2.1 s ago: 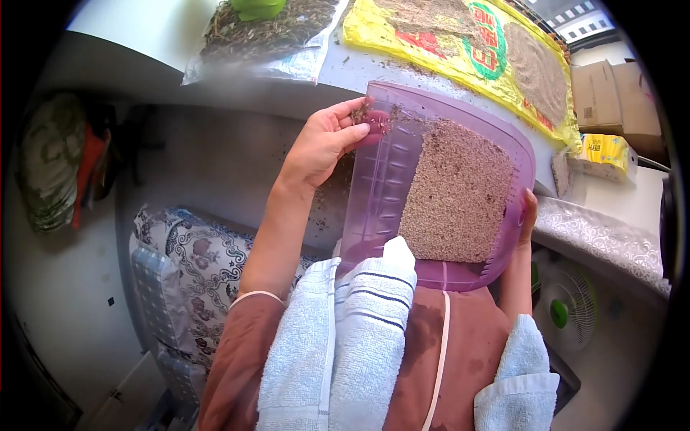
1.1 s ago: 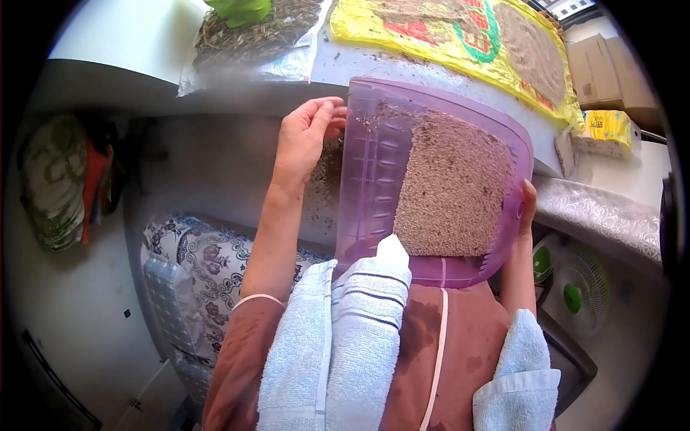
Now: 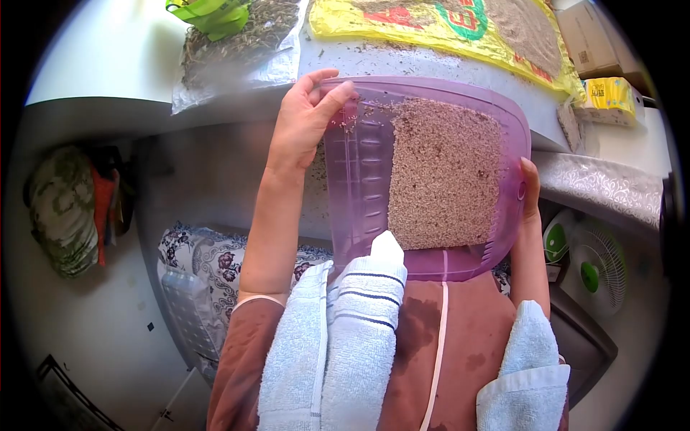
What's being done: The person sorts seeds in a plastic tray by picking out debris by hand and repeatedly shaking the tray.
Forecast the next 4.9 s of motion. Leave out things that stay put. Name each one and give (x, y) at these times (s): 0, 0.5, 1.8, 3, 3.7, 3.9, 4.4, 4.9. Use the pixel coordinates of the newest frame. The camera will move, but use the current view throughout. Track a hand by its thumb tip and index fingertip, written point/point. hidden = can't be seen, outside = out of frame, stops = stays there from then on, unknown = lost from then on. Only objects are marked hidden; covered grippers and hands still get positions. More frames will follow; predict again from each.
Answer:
left hand: (353, 91)/(341, 76) (321, 89)/(337, 83) (341, 120)/(343, 107) (363, 129)/(350, 111) (329, 138)/(350, 132) (343, 143)/(349, 131) (341, 158)/(349, 147) (331, 146)/(333, 137)

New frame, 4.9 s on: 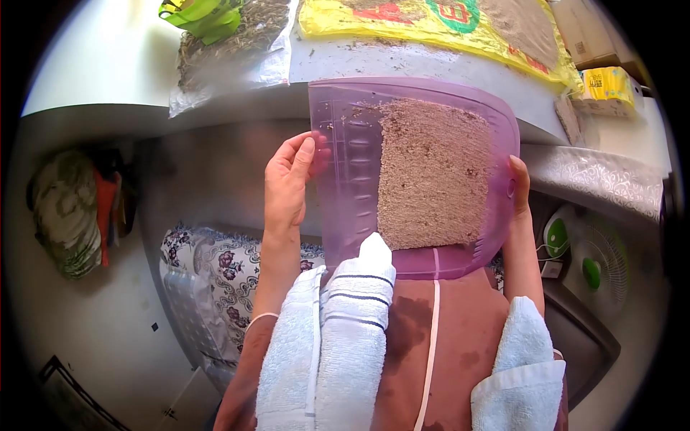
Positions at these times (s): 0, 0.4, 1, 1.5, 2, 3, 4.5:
translucent purple plastic tray of seeds: (417, 178) (423, 177) (464, 130) (450, 97) (378, 67) (375, 28) (384, 20)
left hand: (311, 143)/(315, 134) (342, 115)/(319, 96) (337, 164)/(377, 141) (366, 102)/(373, 94) (304, 52)/(324, 57) (326, 10)/(335, 17) (324, 9)/(341, 12)
right hand: (513, 156)/(479, 146) (516, 161)/(484, 150) (532, 150)/(507, 133) (516, 98)/(491, 72) (441, 74)/(434, 51) (424, 36)/(419, 31) (425, 35)/(437, 29)

